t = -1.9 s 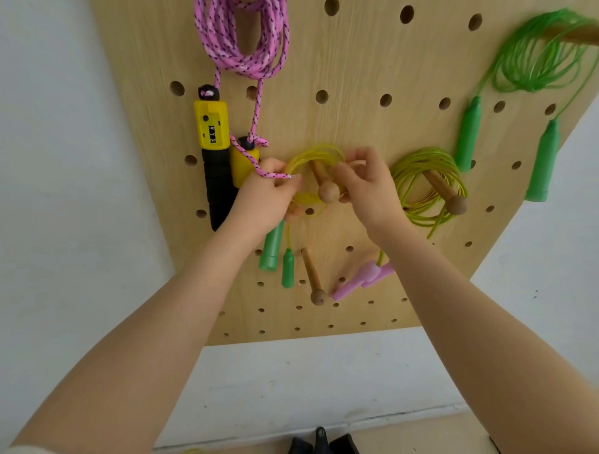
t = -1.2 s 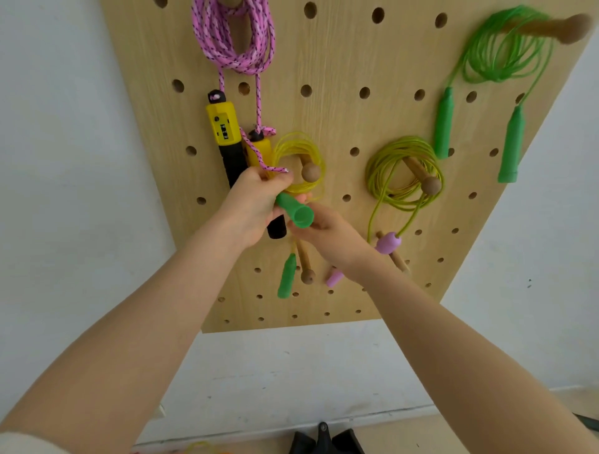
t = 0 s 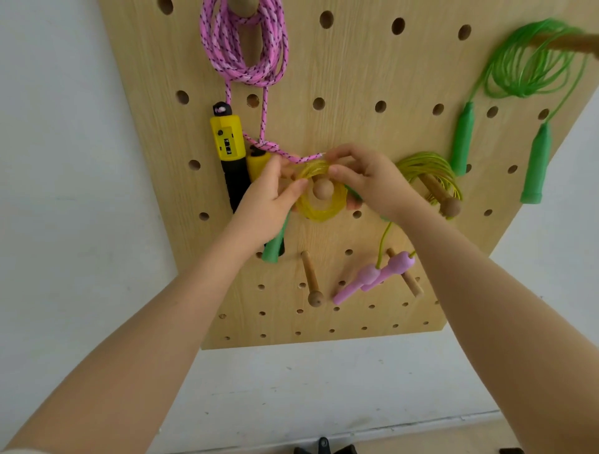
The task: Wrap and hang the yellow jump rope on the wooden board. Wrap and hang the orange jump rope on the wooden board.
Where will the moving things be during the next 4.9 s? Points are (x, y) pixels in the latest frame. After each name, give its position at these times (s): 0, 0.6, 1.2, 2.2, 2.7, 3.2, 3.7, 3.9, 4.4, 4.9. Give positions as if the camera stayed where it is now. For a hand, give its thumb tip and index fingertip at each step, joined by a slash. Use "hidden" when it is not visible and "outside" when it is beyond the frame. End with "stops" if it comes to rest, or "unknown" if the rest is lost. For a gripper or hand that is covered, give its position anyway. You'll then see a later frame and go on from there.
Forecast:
thin yellow jump rope with mint green handles: (318, 195) (311, 183) (303, 201) stops
yellow-orange jump rope with orange handles: hidden hidden outside outside outside outside outside outside outside (96, 435)
left hand: (306, 176)/(304, 161) (300, 164)/(297, 154) (299, 247)/(284, 209) outside outside outside outside outside outside (36, 379)/(50, 389)
right hand: (328, 168)/(328, 165) (316, 188)/(331, 162) (343, 244)/(356, 199) outside outside outside outside outside (11, 451)/(17, 443) (36, 375)/(59, 365)

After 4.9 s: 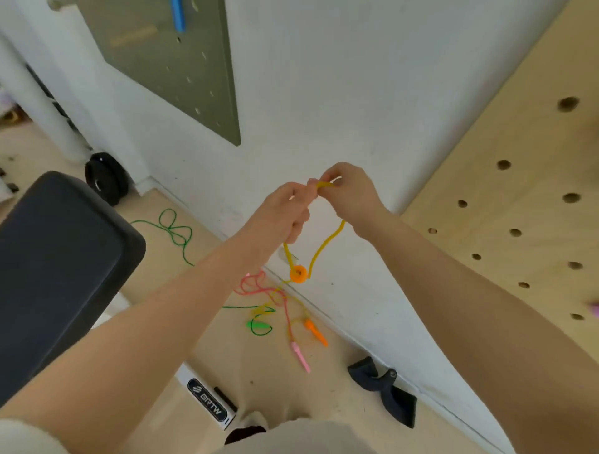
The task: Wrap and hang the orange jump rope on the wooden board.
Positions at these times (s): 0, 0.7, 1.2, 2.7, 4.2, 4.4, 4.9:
yellow-orange jump rope with orange handles: (309, 253) (320, 235) (296, 225) (353, 237) (359, 236) (360, 236) (312, 188)
left hand: (314, 187)/(317, 202) (274, 149)/(283, 134) (280, 164)/(294, 172) (297, 206)/(319, 217) (364, 222)/(355, 253) (374, 228)/(352, 263) (231, 110)/(228, 124)
right hand: (305, 183)/(317, 185) (361, 247)/(376, 247) (281, 230)/(302, 202) (429, 207)/(391, 234) (343, 252)/(372, 210) (360, 244)/(367, 229) (366, 246)/(356, 263)

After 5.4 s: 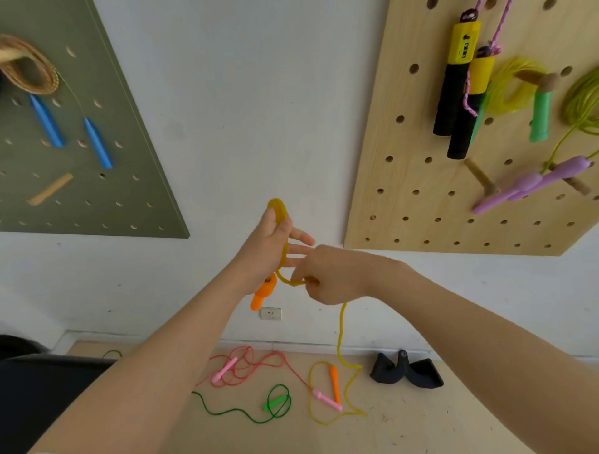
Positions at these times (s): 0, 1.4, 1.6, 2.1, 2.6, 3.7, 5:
yellow-orange jump rope with orange handles: (281, 253) (238, 235) (211, 247) (243, 290) (263, 255) (283, 281) (307, 246)
left hand: (290, 216)/(295, 224) (210, 203)/(223, 204) (183, 214)/(185, 222) (251, 254)/(253, 267) (237, 208)/(241, 235) (277, 237)/(278, 266) (284, 207)/(297, 229)
right hand: (306, 275)/(306, 284) (306, 259)/(313, 262) (311, 277)/(319, 294) (241, 274)/(255, 274) (281, 216)/(289, 238) (309, 212)/(328, 230) (327, 195)/(339, 204)

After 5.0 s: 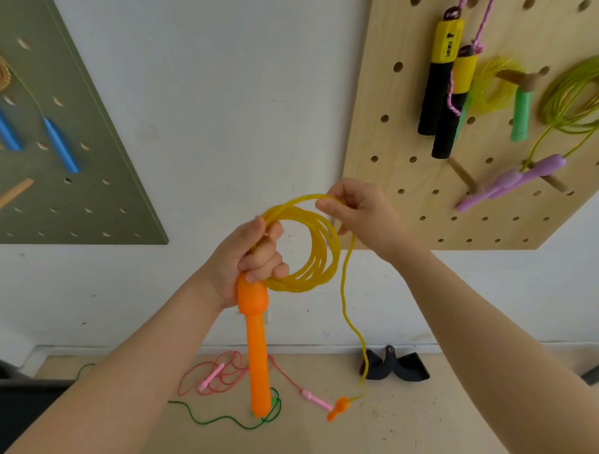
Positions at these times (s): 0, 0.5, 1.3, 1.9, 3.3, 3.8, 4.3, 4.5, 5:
yellow-orange jump rope with orange handles: (295, 255) (267, 254) (280, 267) (272, 237) (215, 258) (205, 298) (84, 351) (30, 350) outside
left hand: (269, 216)/(284, 238) (272, 224)/(278, 232) (270, 211)/(277, 246) (295, 230)/(293, 232) (239, 261)/(226, 261) (203, 263)/(201, 285) (126, 299)/(89, 333) (59, 294)/(62, 317) (6, 257)/outside
right hand: (314, 199)/(327, 208) (289, 290)/(303, 301) (284, 215)/(303, 209) (282, 285)/(305, 299) (249, 323)/(244, 313) (221, 269)/(220, 245) (95, 334)/(74, 262) (44, 332)/(46, 298) outside

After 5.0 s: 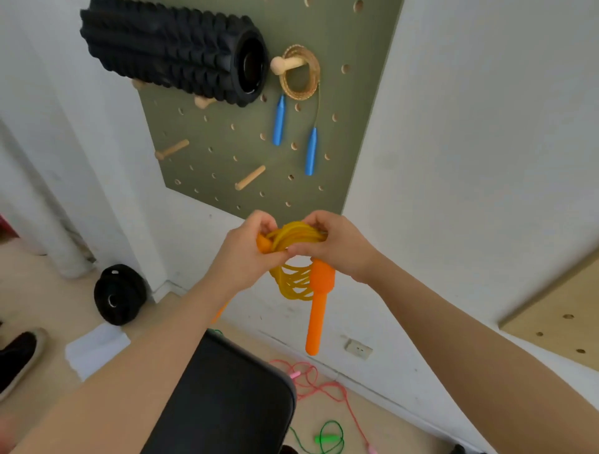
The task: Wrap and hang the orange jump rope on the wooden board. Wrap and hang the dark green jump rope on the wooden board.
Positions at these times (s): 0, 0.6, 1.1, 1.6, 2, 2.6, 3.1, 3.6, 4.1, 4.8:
yellow-orange jump rope with orange handles: (296, 260) (239, 198) (257, 182) (255, 180) (295, 204) stops
dark green jump rope with bright green handles: (320, 438) (320, 438) (320, 438) (320, 438) (320, 438) (320, 438) (320, 438) (320, 440) (355, 437) (419, 398)
left hand: (298, 248)/(279, 230) (229, 188)/(224, 176) (249, 174)/(249, 161) (249, 181)/(247, 166) (295, 256)/(294, 240) (380, 358)/(376, 353) (342, 432)/(345, 428) (315, 447)/(312, 440) (353, 435)/(352, 413) (411, 387)/(411, 390)
right hand: (282, 246)/(295, 234) (235, 187)/(239, 174) (258, 173)/(267, 169) (261, 199)/(265, 178) (323, 286)/(323, 267) (435, 371)/(428, 364) (384, 428)/(377, 427) (334, 436)/(331, 428) (360, 439)/(356, 440) (441, 366)/(447, 377)

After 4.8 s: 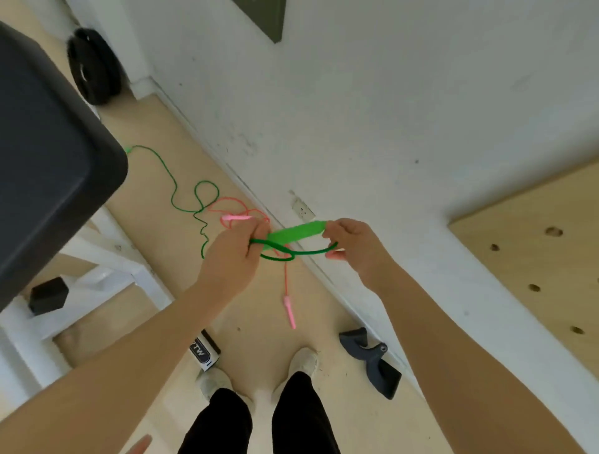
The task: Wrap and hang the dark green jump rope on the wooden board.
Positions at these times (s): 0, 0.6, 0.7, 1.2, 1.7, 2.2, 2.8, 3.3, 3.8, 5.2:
dark green jump rope with bright green handles: (281, 245) (344, 269) (334, 292) (369, 265) (372, 311) (442, 329) (408, 282) (394, 292) (369, 239) outside
left hand: (263, 222)/(269, 230) (296, 281)/(297, 219) (373, 306)/(385, 229) (585, 383)/(510, 444) (447, 340)/(449, 349) outside outside outside (571, 366)/(571, 258) unknown
right hand: (330, 225)/(324, 237) (415, 272)/(408, 296) (378, 308)/(379, 333) (540, 395)/(549, 410) outside unknown

